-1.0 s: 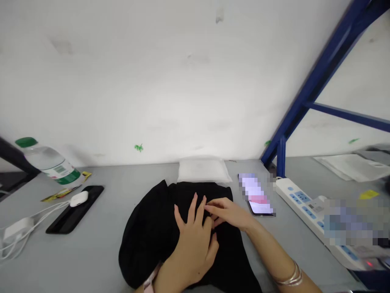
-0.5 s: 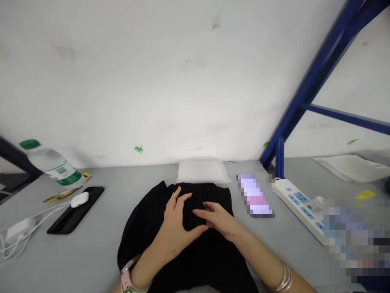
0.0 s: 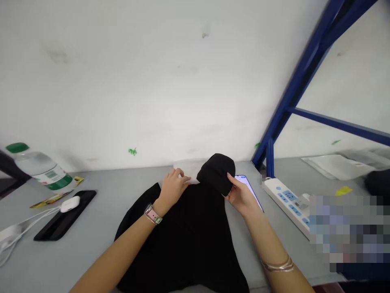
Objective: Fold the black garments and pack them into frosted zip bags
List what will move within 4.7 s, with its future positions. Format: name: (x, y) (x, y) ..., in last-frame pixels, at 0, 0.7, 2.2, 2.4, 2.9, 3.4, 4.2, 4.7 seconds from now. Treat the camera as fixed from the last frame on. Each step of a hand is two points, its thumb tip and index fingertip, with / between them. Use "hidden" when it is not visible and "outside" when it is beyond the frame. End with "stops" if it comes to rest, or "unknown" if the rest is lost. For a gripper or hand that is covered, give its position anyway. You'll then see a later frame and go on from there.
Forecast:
black garment: (216, 173) (242, 164) (203, 198) (203, 205) (202, 199) (209, 197) (200, 190) (190, 204)
frosted zip bag: (191, 169) (196, 173) (167, 198) (167, 205) (190, 179) (194, 181) (199, 188) (188, 203)
left hand: (189, 182)/(191, 178) (171, 180)/(176, 177) (183, 204)/(186, 210) (186, 207)/(188, 214) (184, 199)/(176, 198) (193, 202)/(190, 214) (178, 192)/(179, 190) (186, 203)/(188, 199)
right hand: (226, 174)/(223, 173) (249, 169)/(249, 169) (205, 189)/(204, 193) (200, 197)/(199, 199) (208, 185)/(205, 188) (217, 184)/(213, 185) (212, 187)/(209, 185) (204, 191)/(201, 190)

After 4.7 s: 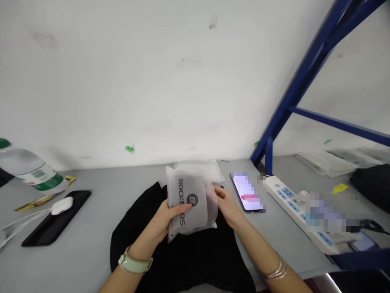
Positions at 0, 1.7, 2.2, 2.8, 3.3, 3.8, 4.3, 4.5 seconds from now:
frosted zip bag: (191, 202) (150, 165) stops
black garment: (189, 254) (187, 235) (185, 237) (180, 239) (177, 227) (181, 223) (184, 227) (185, 224)
left hand: (190, 203)/(190, 198) (146, 291)/(154, 241) unknown
right hand: (207, 190)/(203, 189) outside/(214, 242) (247, 278)/(228, 256) (246, 266)/(232, 251) (232, 230)/(233, 216) (215, 270)/(213, 229) (216, 196)/(215, 189) (223, 196)/(222, 195)

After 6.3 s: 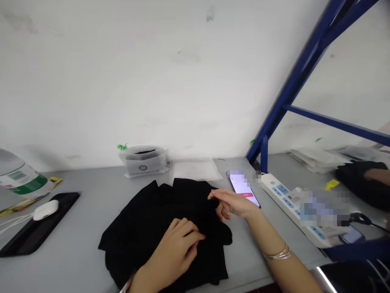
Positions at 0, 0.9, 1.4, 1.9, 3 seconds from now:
black garment: (189, 218) (189, 216) (188, 217) (200, 215) (196, 220)
left hand: (192, 238)/(205, 238) (200, 237)/(191, 228) (194, 238)/(194, 221) (205, 247)/(213, 228) (143, 229)/(132, 234)
right hand: (211, 192)/(209, 202) (194, 204)/(194, 204) (194, 207)/(204, 205) (215, 200)/(218, 193) (186, 246)/(179, 206)

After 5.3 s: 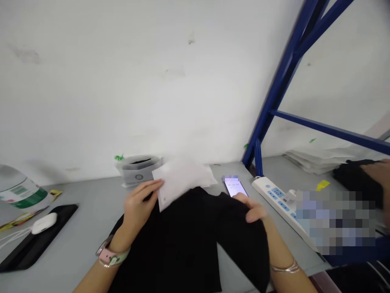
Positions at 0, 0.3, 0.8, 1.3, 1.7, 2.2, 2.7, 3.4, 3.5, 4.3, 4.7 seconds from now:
black garment: (243, 232) (232, 205) (205, 191) (192, 201) (192, 204) (189, 218) (168, 196) hidden hidden hidden hidden
frosted zip bag: (180, 181) (170, 209) (169, 206) (162, 200) (180, 201) (188, 216) (168, 194) (136, 183) stops
black garment: (174, 248) (174, 248) (174, 248) (174, 248) (174, 248) (174, 248) (174, 248) (174, 248) (174, 248) (170, 246) (168, 240)
left hand: (158, 187)/(162, 183) (145, 200)/(155, 198) (184, 214)/(184, 223) (176, 209)/(178, 217) (190, 224)/(193, 229) (178, 207)/(184, 208) (167, 199)/(167, 194) (118, 190)/(115, 187) (116, 189)/(114, 185) outside/(163, 265) (134, 280)/(142, 263)
right hand: (244, 217)/(233, 213) (239, 196)/(227, 188) (211, 189)/(208, 188) (196, 201)/(203, 208) (189, 208)/(191, 210) (190, 217)/(186, 208) (192, 204)/(193, 197) (152, 172)/(156, 177) (155, 173)/(158, 173) (224, 284)/(205, 256) (222, 240)/(217, 239)

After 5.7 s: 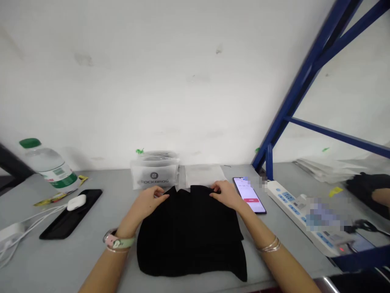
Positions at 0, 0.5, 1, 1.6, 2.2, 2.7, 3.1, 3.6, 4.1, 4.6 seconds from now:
black garment: (190, 216) (194, 213) (197, 217) (196, 212) (192, 212) (193, 211) (200, 212) (200, 214) (200, 207) (188, 208)
left hand: (171, 194)/(166, 194) (165, 231)/(167, 231) (167, 215)/(160, 214) (164, 205)/(157, 210) (164, 204)/(157, 209) (182, 200)/(179, 202) (206, 227)/(198, 237) (203, 230)/(202, 214) (198, 213)/(205, 223) (188, 220)/(178, 210)
right hand: (212, 192)/(211, 190) (222, 226)/(219, 228) (228, 217)/(227, 208) (228, 207)/(228, 199) (210, 208)/(206, 200) (205, 203)/(205, 205) (203, 202)/(204, 204) (206, 209)/(212, 204) (204, 196)/(208, 198) (192, 230)/(190, 208)

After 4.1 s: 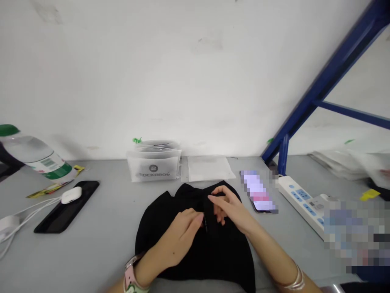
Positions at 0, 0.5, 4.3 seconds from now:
black garment: (206, 214) (191, 214) (200, 214)
left hand: (202, 215)/(209, 225) (190, 220)/(179, 208) (197, 222)/(191, 203)
right hand: (208, 195)/(213, 195) (195, 232)/(192, 207) unknown

